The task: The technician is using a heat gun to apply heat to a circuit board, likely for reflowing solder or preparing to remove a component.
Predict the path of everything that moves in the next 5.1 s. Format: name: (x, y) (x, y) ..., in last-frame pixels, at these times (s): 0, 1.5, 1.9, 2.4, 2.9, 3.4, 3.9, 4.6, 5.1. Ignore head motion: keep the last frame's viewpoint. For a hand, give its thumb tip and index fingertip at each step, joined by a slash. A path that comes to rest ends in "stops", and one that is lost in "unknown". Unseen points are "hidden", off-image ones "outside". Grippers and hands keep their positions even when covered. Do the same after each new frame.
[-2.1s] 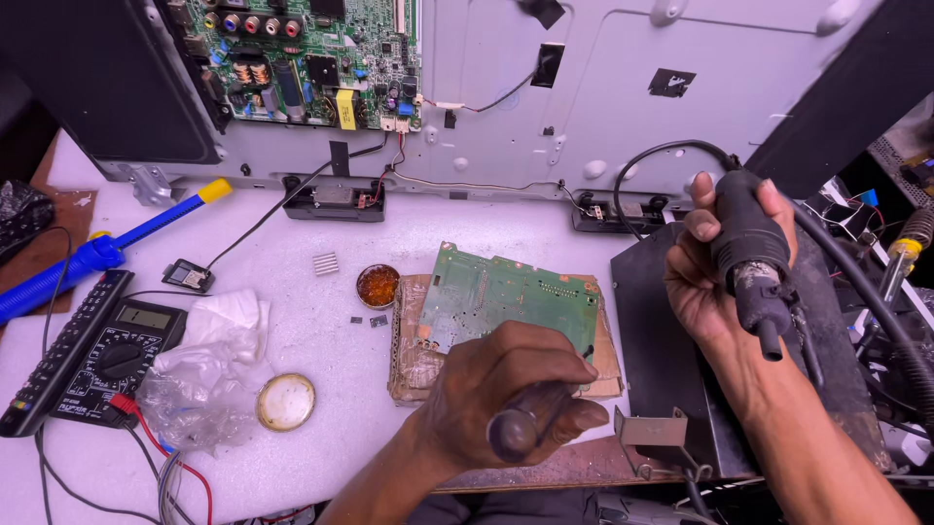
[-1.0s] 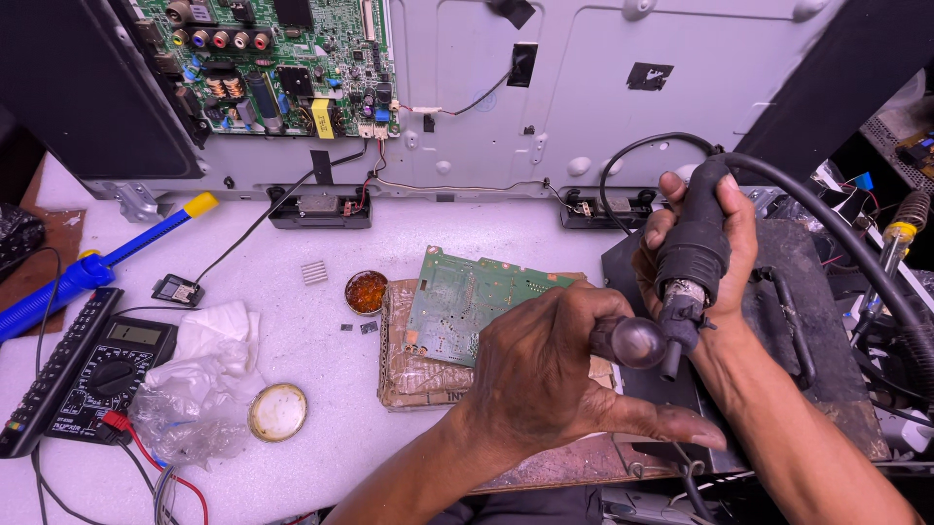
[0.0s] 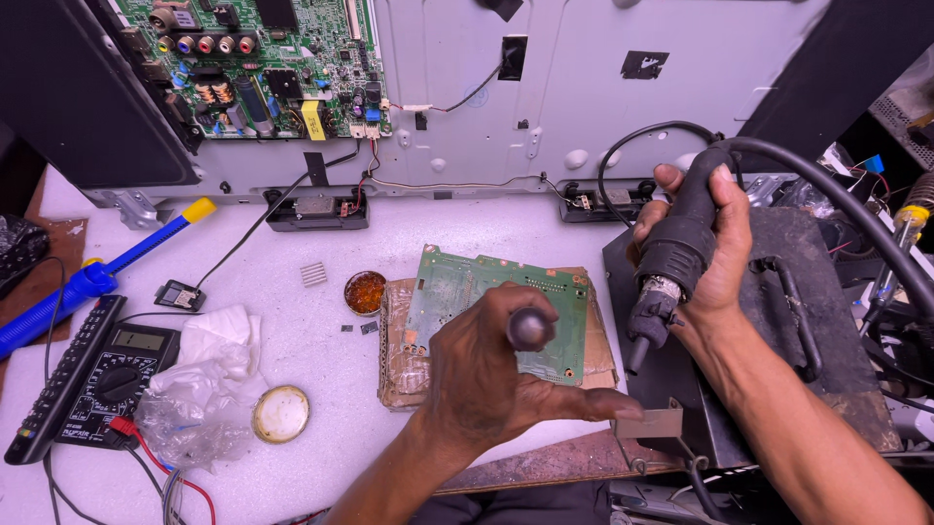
black heat gun with hose: (677, 245) (611, 219) (612, 225) (622, 226) (623, 226) (622, 227) (628, 228) (706, 236) (690, 238)
screwdriver with clear handle and red collar: (527, 330) (605, 404) (577, 393) (476, 358) (448, 342) (444, 339) (449, 339) (571, 356) (626, 337)
left hand: (626, 419)/(533, 312) (682, 411)/(635, 391) (639, 399)/(609, 376) (487, 354)/(477, 349) (450, 330)/(448, 336) (447, 327)/(449, 334) (456, 326)/(463, 334) (632, 373)/(602, 353) (683, 368)/(630, 319)
right hand: (720, 174)/(657, 176) (669, 201)/(631, 187) (668, 203)/(628, 193) (696, 187)/(646, 189) (704, 184)/(649, 185) (706, 185)/(652, 185) (705, 187)/(654, 186) (721, 174)/(654, 179) (717, 174)/(652, 181)

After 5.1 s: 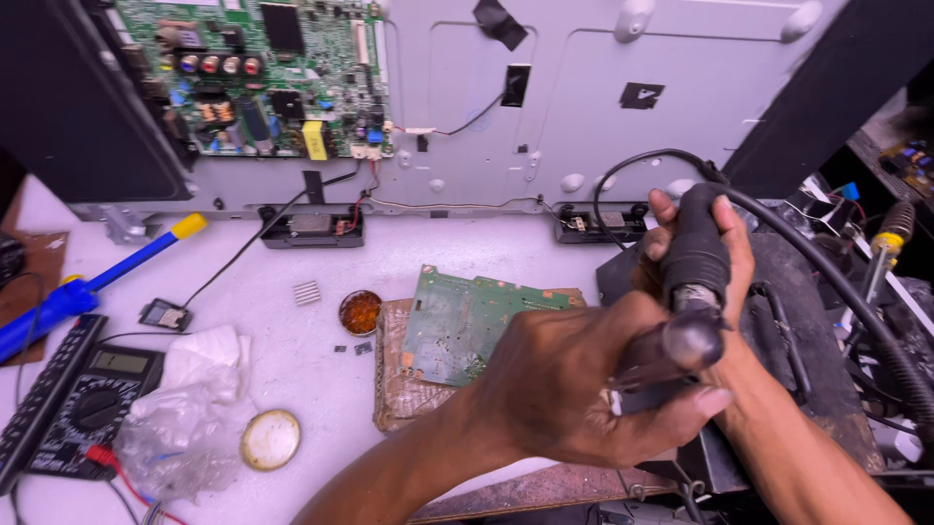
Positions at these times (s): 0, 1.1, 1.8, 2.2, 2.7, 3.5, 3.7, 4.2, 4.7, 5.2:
black heat gun with hose: (696, 260) (647, 238) (654, 223) (634, 229) (633, 228) (652, 258) (676, 268) (685, 271) (683, 267) (650, 271)
screwdriver with clear handle and red collar: (654, 365) (577, 373) (605, 406) (474, 337) (448, 327) (444, 328) (440, 322) (450, 325) (449, 326) (515, 426)
left hand: (713, 396)/(658, 346) (680, 379)/(605, 363) (661, 428)/(620, 429) (518, 323)/(484, 330) (478, 314)/(443, 318) (499, 326)/(464, 327) (502, 329)/(474, 318) (504, 332)/(475, 335) (506, 335)/(475, 334) (564, 432)/(539, 428)
right hand: (721, 199)/(658, 204) (732, 192)/(677, 188) (723, 197)/(681, 185) (713, 202)/(649, 192) (711, 200)/(658, 196) (711, 204)/(650, 200) (700, 206)/(642, 211) (695, 211)/(629, 213) (699, 207)/(633, 207) (697, 208)/(641, 202)

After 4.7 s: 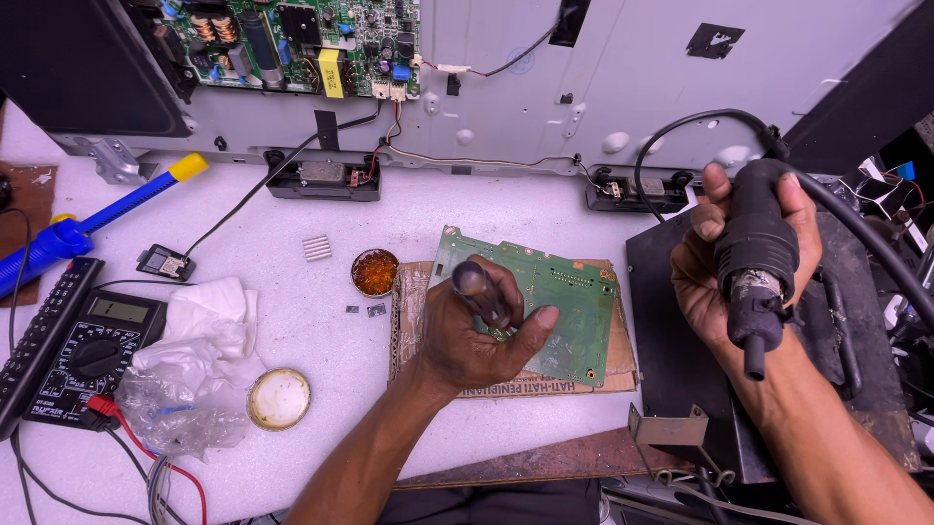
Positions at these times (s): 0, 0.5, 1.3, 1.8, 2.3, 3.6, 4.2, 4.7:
black heat gun with hose: (757, 251) (715, 252) (708, 251) (707, 251) (706, 251) (702, 248) (697, 246) (687, 248)
screwdriver with clear handle and red collar: (486, 299) (567, 420) (566, 402) (548, 400) (543, 404) (512, 402) (531, 406) (501, 374)
left hand: (551, 314)/(514, 310) (628, 434)/(591, 422) (623, 414)/(593, 412) (616, 411)/(595, 415) (608, 413)/(587, 416) (579, 410)/(545, 418) (590, 416)/(560, 421) (559, 380)/(539, 395)

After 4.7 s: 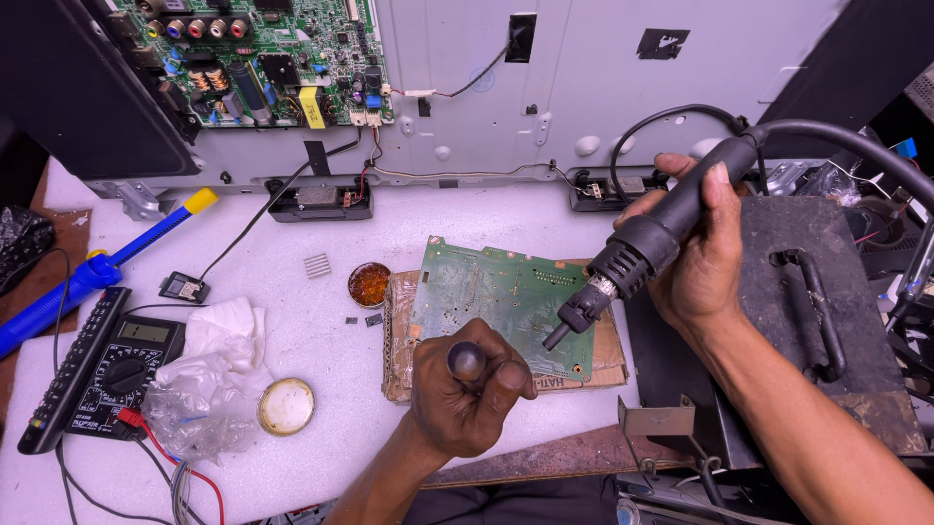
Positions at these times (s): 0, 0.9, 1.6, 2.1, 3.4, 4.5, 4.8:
black heat gun with hose: (648, 238) (616, 232) (618, 219) (652, 221) (696, 251) (638, 252) (634, 244)
screwdriver with clear handle and red collar: (467, 363) (410, 407) (432, 357) (446, 363) (564, 379) (548, 349) (523, 373)
left hand: (518, 365)/(507, 382) (371, 403)/(429, 392) (451, 355)/(431, 337) (469, 361)/(458, 339) (681, 461)/(582, 286) (642, 454)/(508, 320) (636, 430)/(523, 316)
right hand: (720, 172)/(659, 164) (694, 176)/(640, 171) (704, 178)/(646, 171) (720, 170)/(653, 166) (722, 181)/(653, 172) (699, 177)/(638, 162) (682, 168)/(623, 152)

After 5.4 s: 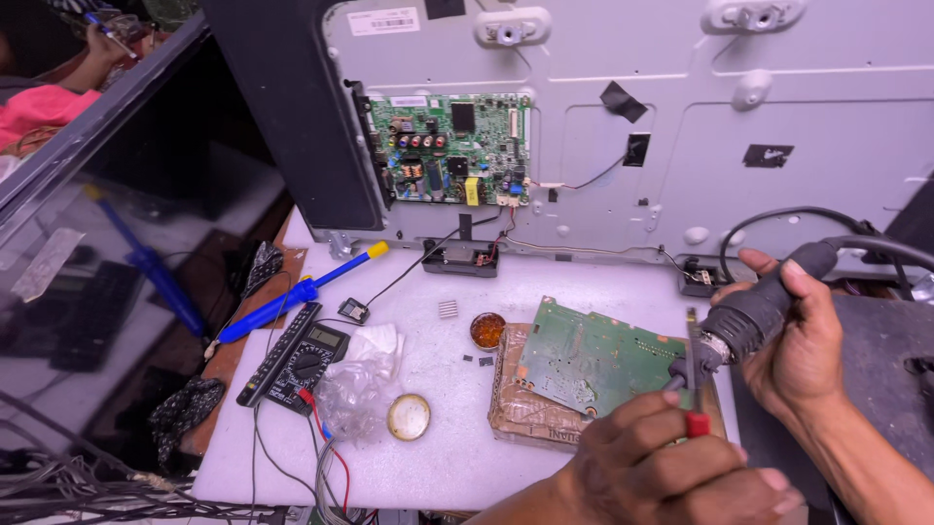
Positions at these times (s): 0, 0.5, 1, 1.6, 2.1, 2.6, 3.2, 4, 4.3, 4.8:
black heat gun with hose: (752, 311) (738, 320) (737, 325) (817, 308) (852, 324) (839, 324) (820, 323) (870, 391) outside outside
screwdriver with clear handle and red collar: (696, 423) (664, 390) (609, 406) (563, 397) (578, 413) (635, 432) (700, 503) outside outside outside
left hand: (782, 498)/(778, 481) (754, 439)/(721, 401) (684, 421)/(644, 379) (608, 418)/(580, 373) (629, 437)/(601, 385) (704, 479)/(672, 412) outside/(752, 471) outside outside outside
right hand: (792, 268)/(744, 255) (780, 278)/(739, 261) (781, 291)/(757, 267) (858, 258)/(806, 261) (870, 260)/(775, 246) (860, 263)/(772, 248) (854, 263)/(777, 246) outside/(872, 282) outside outside

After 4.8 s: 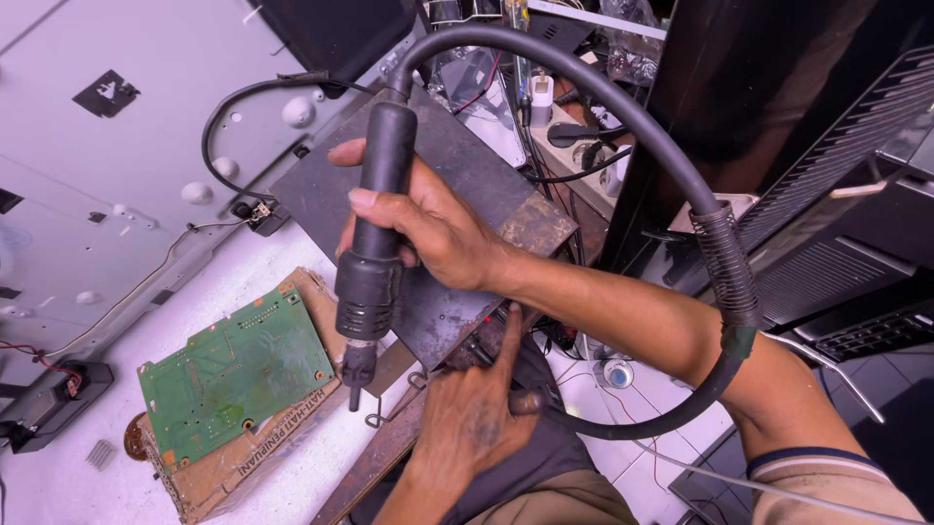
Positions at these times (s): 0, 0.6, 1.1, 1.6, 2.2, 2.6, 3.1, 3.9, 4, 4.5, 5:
black heat gun with hose: (374, 260) (373, 252) (374, 259) (374, 259) (372, 258) (373, 259) (372, 259) (372, 260) (372, 260) (371, 260) (367, 278)
screwdriver with clear handle and red collar: (525, 403) (517, 402) (511, 404) (510, 407) (514, 408) (515, 410) (515, 409) (517, 407) (517, 408) (523, 409) (551, 411)
left hand: (529, 399)/(510, 301) (521, 399)/(510, 307) (516, 402)/(503, 308) (514, 402)/(503, 311) (517, 404)/(508, 312) (516, 406)/(507, 312) (515, 405)/(506, 313) (520, 406)/(507, 313) (519, 405)/(506, 313) (525, 407)/(513, 310) (550, 410)/(528, 307)

